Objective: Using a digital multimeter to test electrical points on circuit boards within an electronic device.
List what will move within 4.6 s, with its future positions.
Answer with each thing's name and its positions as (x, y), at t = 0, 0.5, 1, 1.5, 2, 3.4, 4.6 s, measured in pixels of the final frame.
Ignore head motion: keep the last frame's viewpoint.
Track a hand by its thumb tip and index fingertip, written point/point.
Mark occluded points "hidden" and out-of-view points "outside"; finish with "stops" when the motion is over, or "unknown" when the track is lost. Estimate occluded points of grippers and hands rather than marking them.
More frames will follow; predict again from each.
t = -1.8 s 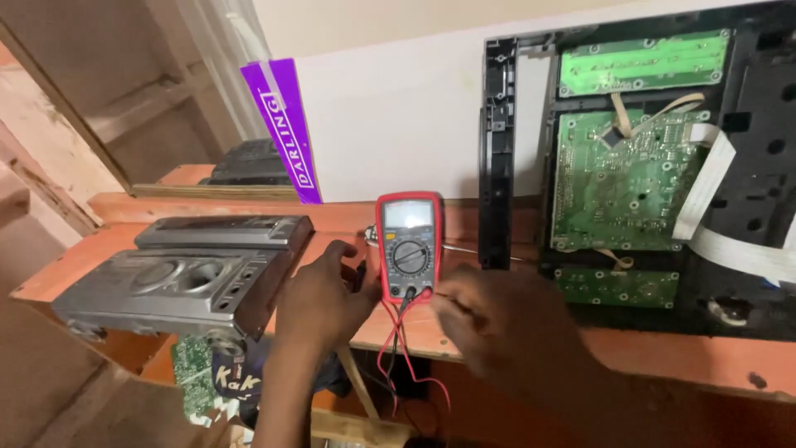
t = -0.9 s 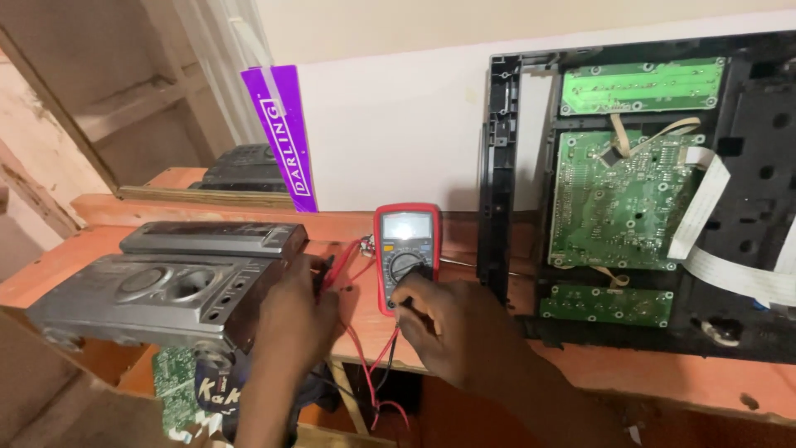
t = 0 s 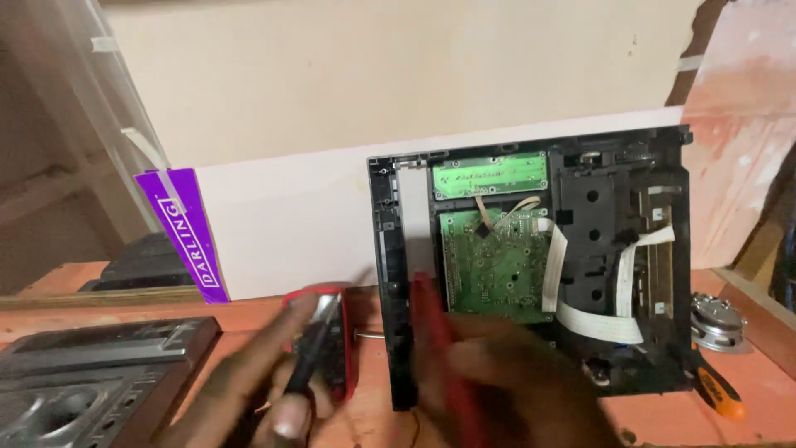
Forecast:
red multimeter probe: (438, 342) (503, 282) (543, 246) (569, 222) (556, 232) (549, 219) (505, 219)
black multimeter probe: (311, 351) (289, 208) (400, 201) (468, 211) (464, 209) (449, 222) (448, 228)
left hand: (290, 405)/(304, 315) (333, 233)/(300, 167) (422, 190)/(434, 176) (477, 211)/(480, 185) (470, 225)/(472, 202) (459, 217)/(458, 209) (450, 226)/(457, 215)
right hand: (452, 363)/(339, 318) (584, 328)/(595, 344) (670, 253)/(661, 271) (541, 197)/(558, 186) (532, 223)/(525, 207) (532, 222)/(534, 204) (496, 224)/(478, 222)

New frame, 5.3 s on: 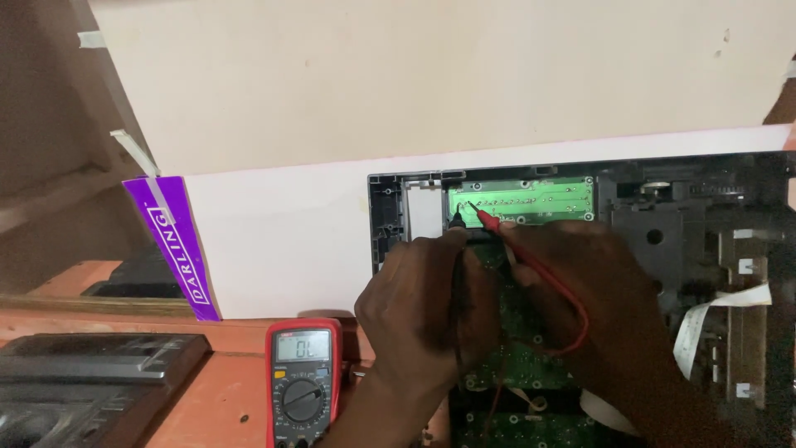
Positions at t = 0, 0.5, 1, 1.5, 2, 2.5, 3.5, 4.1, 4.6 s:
red multimeter probe: (522, 253) (521, 255) (523, 254) (523, 254) (522, 255) (522, 255) (540, 255) stops
left hand: (468, 252)/(475, 240) (465, 252)/(469, 240) (465, 249)/(469, 237) (466, 253)/(469, 238) (466, 254)/(468, 246) (463, 257)/(469, 248) (478, 259)/(481, 247) (481, 264)/(485, 256) (478, 262)/(486, 254)
right hand: (521, 267)/(480, 224) (514, 269)/(475, 223) (513, 272)/(473, 226) (517, 273)/(468, 223) (518, 273)/(485, 227) (515, 274)/(477, 223) (536, 275)/(525, 231) (533, 274)/(517, 234) (538, 275)/(525, 235)

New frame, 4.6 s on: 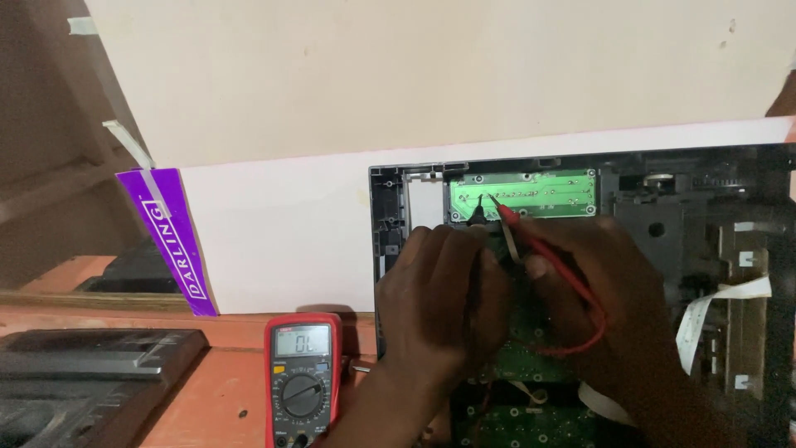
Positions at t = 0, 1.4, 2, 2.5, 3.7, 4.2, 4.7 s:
red multimeter probe: (544, 249) (558, 247) (555, 249) (551, 255) (569, 257) (571, 258) (594, 255)
black multimeter probe: (476, 251) (487, 239) (487, 244) (492, 245) (504, 242) (503, 242) (519, 230)
left hand: (482, 253)/(489, 244) (495, 252)/(502, 239) (492, 256)/(500, 244) (496, 256)/(504, 242) (509, 258)/(513, 240) (508, 256)/(511, 239) (526, 259)/(523, 238)
right hand: (541, 265)/(528, 226) (548, 258)/(534, 217) (546, 262)/(534, 219) (532, 261)/(530, 224) (552, 254)/(538, 217) (551, 253)/(537, 217) (574, 242)/(570, 217)

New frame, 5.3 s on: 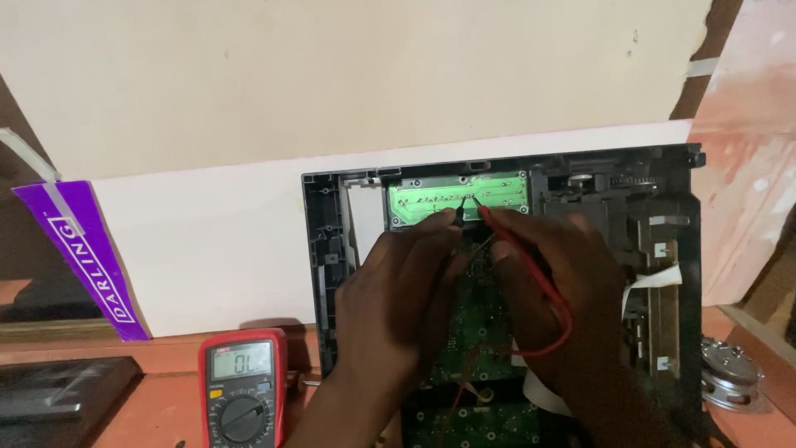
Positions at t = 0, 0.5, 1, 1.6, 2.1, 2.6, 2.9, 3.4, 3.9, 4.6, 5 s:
red multimeter probe: (520, 254) (518, 257) (540, 255) (538, 256) (562, 248) (561, 251) (565, 252) (584, 245) (579, 246) (580, 259) (571, 261)
black multimeter probe: (455, 230) (456, 229) (469, 224) (471, 224) (487, 218) (503, 210) (505, 210) (513, 211) (511, 216) (491, 226) (491, 227)
left hand: (457, 261)/(460, 244) (457, 262)/(457, 238) (472, 271)/(469, 232) (473, 267)/(471, 234) (481, 267)/(486, 237) (509, 260)/(511, 230) (505, 260)/(513, 224) (516, 261)/(520, 232) (513, 262)/(517, 239) (498, 276)/(499, 260) (498, 271)/(502, 256)
right hand: (502, 248)/(493, 216) (501, 248)/(489, 216) (518, 240)/(513, 214) (515, 241)/(508, 214) (544, 231)/(549, 215) (543, 231)/(540, 213) (553, 237)/(549, 220) (570, 230)/(565, 210) (559, 228)/(563, 210) (556, 233)/(555, 230) (546, 236)/(547, 239)

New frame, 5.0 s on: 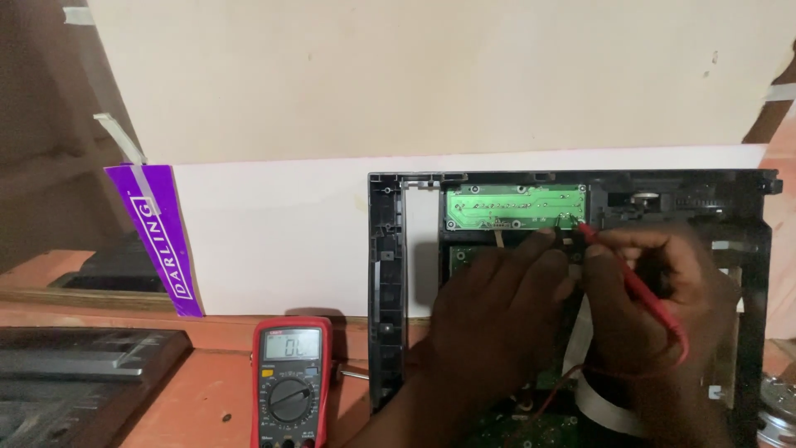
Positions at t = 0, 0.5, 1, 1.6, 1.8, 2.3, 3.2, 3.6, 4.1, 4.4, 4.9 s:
red multimeter probe: (629, 275) (625, 277) (589, 280) (571, 281) (574, 279) (575, 309) (568, 305) (573, 301) (536, 350) (534, 343) (534, 339)
black multimeter probe: (556, 235) (558, 236) (502, 247) (494, 254) (495, 254) (435, 284) (455, 327) (455, 331) (453, 341) hidden hidden
left hand: (562, 279)/(564, 264) (572, 276)/(569, 277) (509, 270)/(511, 261) (497, 279)/(499, 272) (499, 279)/(500, 276) (465, 258)/(460, 287) (471, 309)/(482, 308) (461, 338)/(471, 321) (464, 347)/(460, 329) (429, 360)/(459, 313) (431, 340)/(440, 316)
right hand: (604, 249)/(605, 252) (602, 252)/(605, 247) (560, 262)/(563, 247) (538, 269)/(541, 246) (543, 263)/(545, 248) (534, 290)/(526, 272) (532, 292)/(520, 276) (532, 288)/(536, 274) (499, 335)/(498, 300) (495, 327)/(492, 296) (503, 317)/(494, 292)

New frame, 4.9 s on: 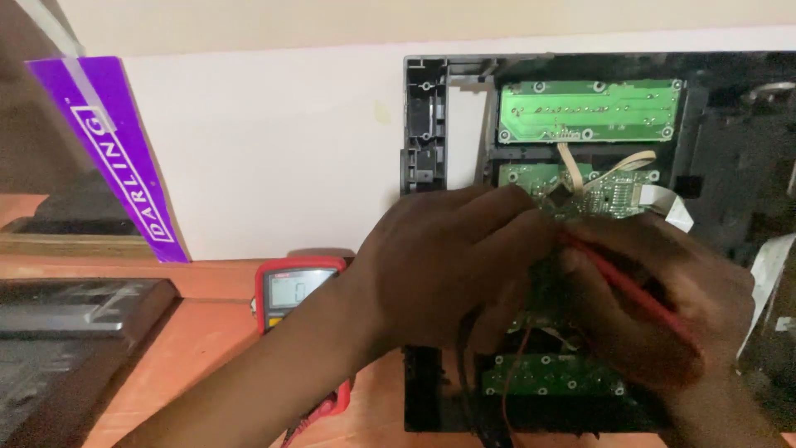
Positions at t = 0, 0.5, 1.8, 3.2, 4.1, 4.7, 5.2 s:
red multimeter probe: (622, 281) (619, 281) (617, 284) (618, 298) (615, 287) stops
left hand: (499, 286)/(522, 254) (475, 309)/(477, 290) (480, 298)/(507, 277) (471, 293)/(500, 287) (468, 285)/(491, 295) (473, 291)/(491, 301) (544, 342)/(487, 301)
right hand: (578, 256)/(565, 226) (577, 268)/(581, 230) (576, 272)/(573, 238) (588, 249)/(581, 239) (573, 268)/(573, 235) (581, 270)/(577, 244) (575, 270)/(570, 237)

